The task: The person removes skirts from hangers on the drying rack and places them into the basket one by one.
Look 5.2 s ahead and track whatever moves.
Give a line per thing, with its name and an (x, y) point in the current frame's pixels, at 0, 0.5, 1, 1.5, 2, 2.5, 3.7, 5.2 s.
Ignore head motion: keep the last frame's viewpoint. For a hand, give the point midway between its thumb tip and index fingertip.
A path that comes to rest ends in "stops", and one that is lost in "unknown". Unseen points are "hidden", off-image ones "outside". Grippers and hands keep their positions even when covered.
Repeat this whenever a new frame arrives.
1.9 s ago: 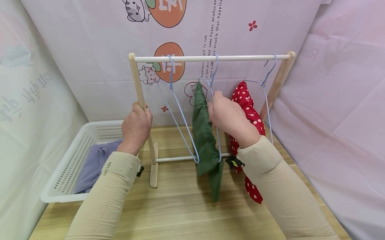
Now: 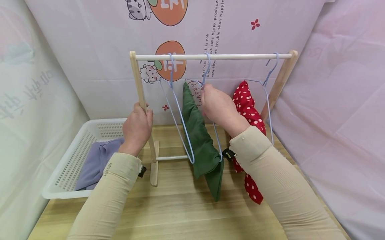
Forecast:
green skirt: (203, 142) (203, 142) (203, 142) (203, 142) (203, 142) (203, 142) (199, 144) (194, 145)
left hand: (150, 107) (148, 108) (151, 117) (168, 130) (182, 139) (186, 143) (189, 145) (177, 138)

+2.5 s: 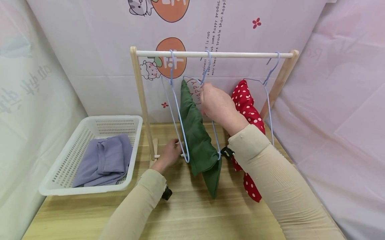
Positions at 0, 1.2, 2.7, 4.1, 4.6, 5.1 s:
green skirt: (200, 140) (198, 142) (194, 143) (191, 145) (191, 147) (190, 150)
left hand: (185, 141) (188, 143) (176, 136) (171, 138) (171, 140) (170, 142)

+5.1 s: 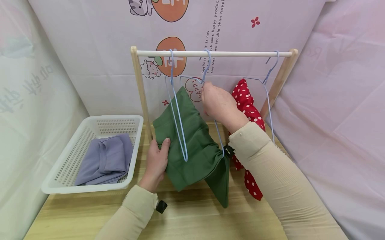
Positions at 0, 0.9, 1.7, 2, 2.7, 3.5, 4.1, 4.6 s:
green skirt: (190, 145) (185, 149) (179, 153) (177, 154) (168, 158) (160, 160) (146, 170) (118, 182)
left hand: (171, 139) (157, 142) (147, 153) (143, 157) (126, 167) (103, 171) (77, 164) (69, 141)

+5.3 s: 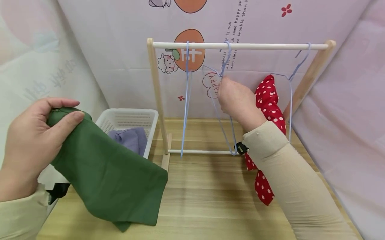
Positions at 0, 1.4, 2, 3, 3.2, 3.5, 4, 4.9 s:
green skirt: (108, 173) (112, 168) (116, 160) (105, 130) (95, 130) (84, 133) (78, 134) (83, 104)
left hand: (83, 109) (94, 112) (83, 101) (75, 53) (72, 44) (80, 41) (74, 61) (49, 34)

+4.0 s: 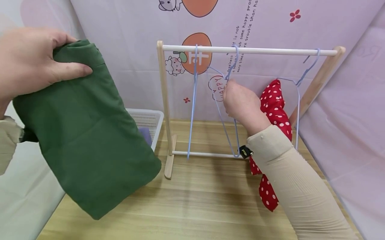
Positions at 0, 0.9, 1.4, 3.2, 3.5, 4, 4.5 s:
green skirt: (88, 133) (93, 104) (107, 94) hidden (116, 120) (112, 131) (111, 137)
left hand: (87, 62) (64, 36) (78, 34) unknown

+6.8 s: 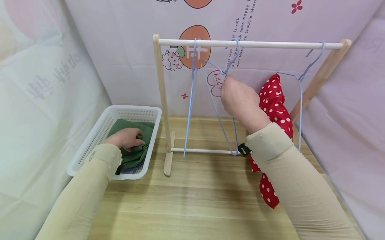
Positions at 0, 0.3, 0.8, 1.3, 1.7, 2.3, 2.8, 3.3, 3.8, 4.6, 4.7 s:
green skirt: (133, 143) (133, 144) (117, 136) stops
left hand: (147, 139) (146, 138) (147, 130) (151, 113) (153, 94) (159, 81) (169, 83) (171, 85) (172, 89) (169, 89) (169, 89)

